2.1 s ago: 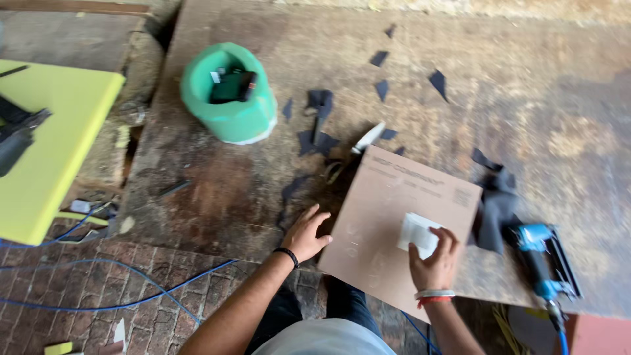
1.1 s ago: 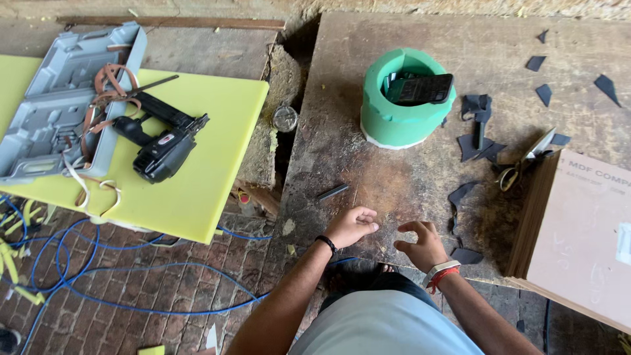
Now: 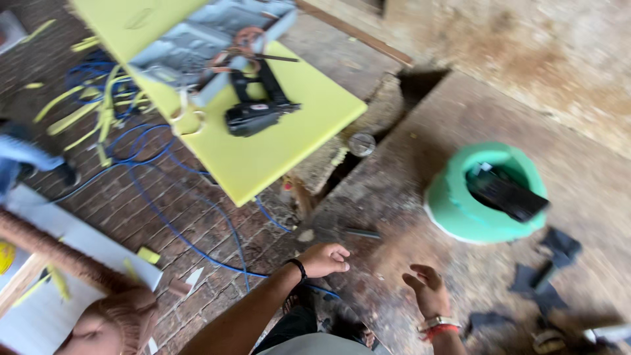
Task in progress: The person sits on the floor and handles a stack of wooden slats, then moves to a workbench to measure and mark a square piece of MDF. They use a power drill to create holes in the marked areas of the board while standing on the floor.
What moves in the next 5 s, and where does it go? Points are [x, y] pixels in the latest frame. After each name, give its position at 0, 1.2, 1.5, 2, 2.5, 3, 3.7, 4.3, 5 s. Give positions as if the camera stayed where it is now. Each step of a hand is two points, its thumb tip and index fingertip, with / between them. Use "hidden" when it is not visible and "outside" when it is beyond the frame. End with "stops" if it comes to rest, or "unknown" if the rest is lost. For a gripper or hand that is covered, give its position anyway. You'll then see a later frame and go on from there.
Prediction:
left hand: [348, 267]/[346, 254] [254, 194]/[256, 177] [257, 195]/[258, 178] [249, 198]/[245, 171] [233, 223]/[232, 205] [167, 167]/[157, 153] [149, 189]/[162, 173] [245, 280]/[263, 276] [263, 243]/[273, 237]
right hand: [406, 275]/[412, 265] [289, 202]/[300, 197] [294, 201]/[304, 196] [291, 211]/[306, 201] [278, 215]/[291, 205] [297, 224]/[313, 214] [250, 283]/[273, 278] outside [355, 313]/[363, 305]

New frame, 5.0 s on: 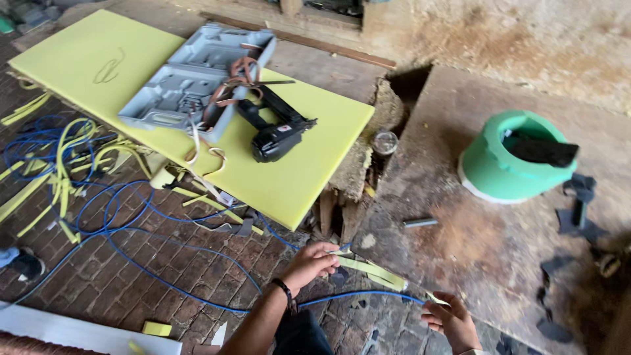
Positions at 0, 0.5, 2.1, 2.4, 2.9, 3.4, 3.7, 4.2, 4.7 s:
long wooden straightedge slat: [301, 39] [301, 39] [310, 36] [291, 27] [215, 51] [212, 58] [208, 43] [188, 32] [196, 29]
left hand: [333, 257]/[336, 250] [271, 137]/[273, 136] [282, 133]/[277, 136] [282, 133]/[276, 136] [273, 111]/[268, 117] [242, 82]/[236, 83] [250, 91]/[245, 94] [260, 110]/[257, 112] [255, 106]/[250, 108]
right hand: [432, 301]/[432, 292] [365, 221]/[370, 220] [348, 76]/[355, 73] [362, 92]/[370, 90] [302, 132]/[316, 128] [309, 94]/[316, 94] [331, 38]/[336, 37] [338, 20]/[344, 21] [325, 45]/[325, 48]

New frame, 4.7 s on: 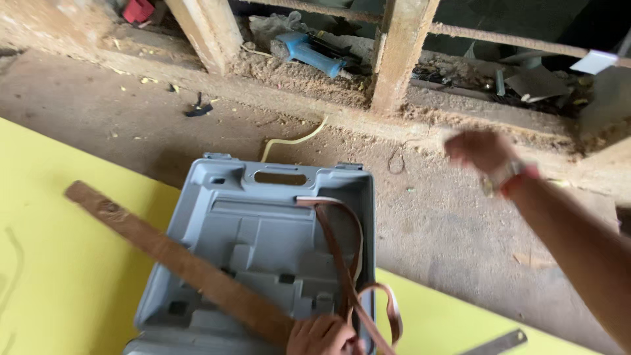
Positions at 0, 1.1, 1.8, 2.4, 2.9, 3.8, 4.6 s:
long wooden straightedge slat: [212, 281] outside hidden hidden outside outside outside
left hand: [353, 337]/[341, 340] outside unknown
right hand: [453, 151]/[447, 153] outside unknown

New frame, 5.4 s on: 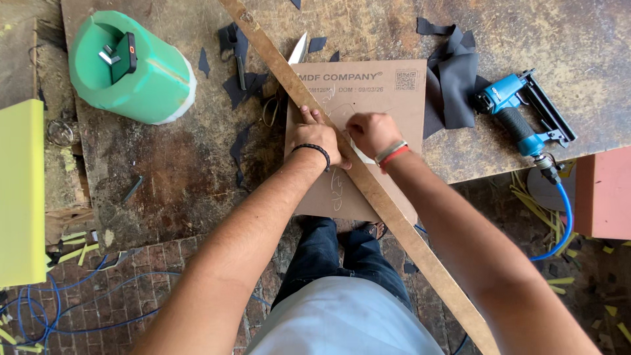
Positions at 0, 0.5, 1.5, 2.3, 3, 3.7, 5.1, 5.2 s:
long wooden straightedge slat: [367, 182] [367, 183] [362, 182] [356, 156] [341, 168] [311, 198] [336, 181] [338, 181]
small marking nail: hidden hidden [416, 232] [348, 232] [293, 232] [283, 242] [351, 183] hidden
left hand: [346, 173]/[324, 129] [348, 174]/[322, 128] [348, 164]/[318, 111] [379, 147]/[392, 99] [387, 128]/[405, 95] [385, 128]/[402, 98] [359, 157]/[406, 101] [360, 158]/[407, 101]
right hand: [350, 128]/[350, 125] [363, 148]/[362, 148] [424, 237]/[425, 234] [321, 242]/[320, 240] [291, 234]/[292, 232] [283, 247]/[287, 242] [353, 191]/[359, 186] [347, 213]/[355, 205]

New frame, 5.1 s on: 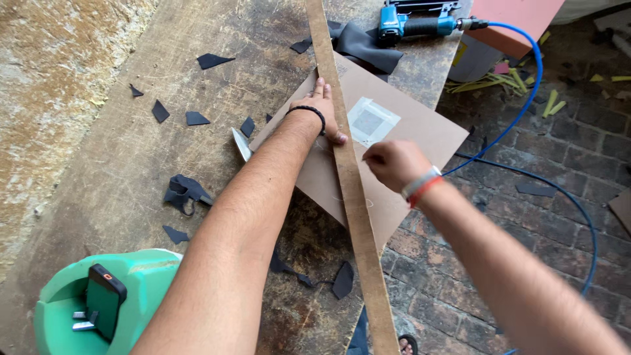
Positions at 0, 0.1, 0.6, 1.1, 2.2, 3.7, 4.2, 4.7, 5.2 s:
stack of square MDF boards: [359, 153] [359, 153] [359, 153] [358, 144] [329, 143] [312, 71] [350, 143] [345, 138] [349, 138]
long wooden straightedge slat: [350, 182] [352, 180] [385, 180] [460, 162] [362, 101] [369, 43] [390, 25] [328, 109] [350, 166]
left hand: [344, 144]/[326, 82] [346, 143]/[328, 80] [335, 173]/[311, 152] [364, 205]/[342, 213] [289, 188]/[296, 201] [325, 124]/[263, 115] [395, 198]/[378, 177] [343, 200]/[317, 207] [331, 165]/[291, 188]
right hand: [372, 161]/[370, 155] [389, 177]/[386, 167] [429, 249]/[422, 251] [527, 243]/[519, 244] [402, 98]/[403, 101] [448, 45]/[448, 50] [488, 13]/[487, 18] [465, 70]/[463, 73] [459, 114]/[456, 117]

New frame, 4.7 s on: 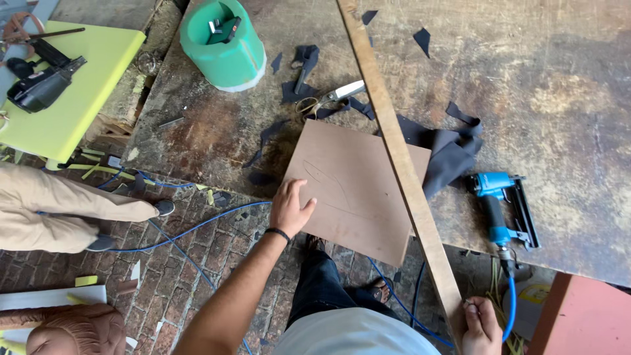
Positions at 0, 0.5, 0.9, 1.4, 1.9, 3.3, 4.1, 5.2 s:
long wooden straightedge slat: [406, 177] [348, 202] [347, 203] [347, 210] [351, 213] [360, 227] [364, 229] [387, 183]
small marking nail: hidden hidden hidden hidden [396, 271] hidden [409, 244] [432, 151]
left hand: [313, 199]/[304, 180] [344, 186]/[320, 158] [338, 186]/[316, 159] [339, 196]/[318, 167] [335, 188]/[318, 164] [346, 211]/[326, 172] [347, 211]/[329, 174] [286, 239]/[270, 215]
right hand: [471, 304]/[467, 302] [413, 296]/[412, 294] [418, 300]/[416, 298] [413, 291]/[412, 287] [400, 278]/[397, 278] [370, 207]/[369, 215] [409, 243]/[407, 243] [434, 146]/[435, 144]

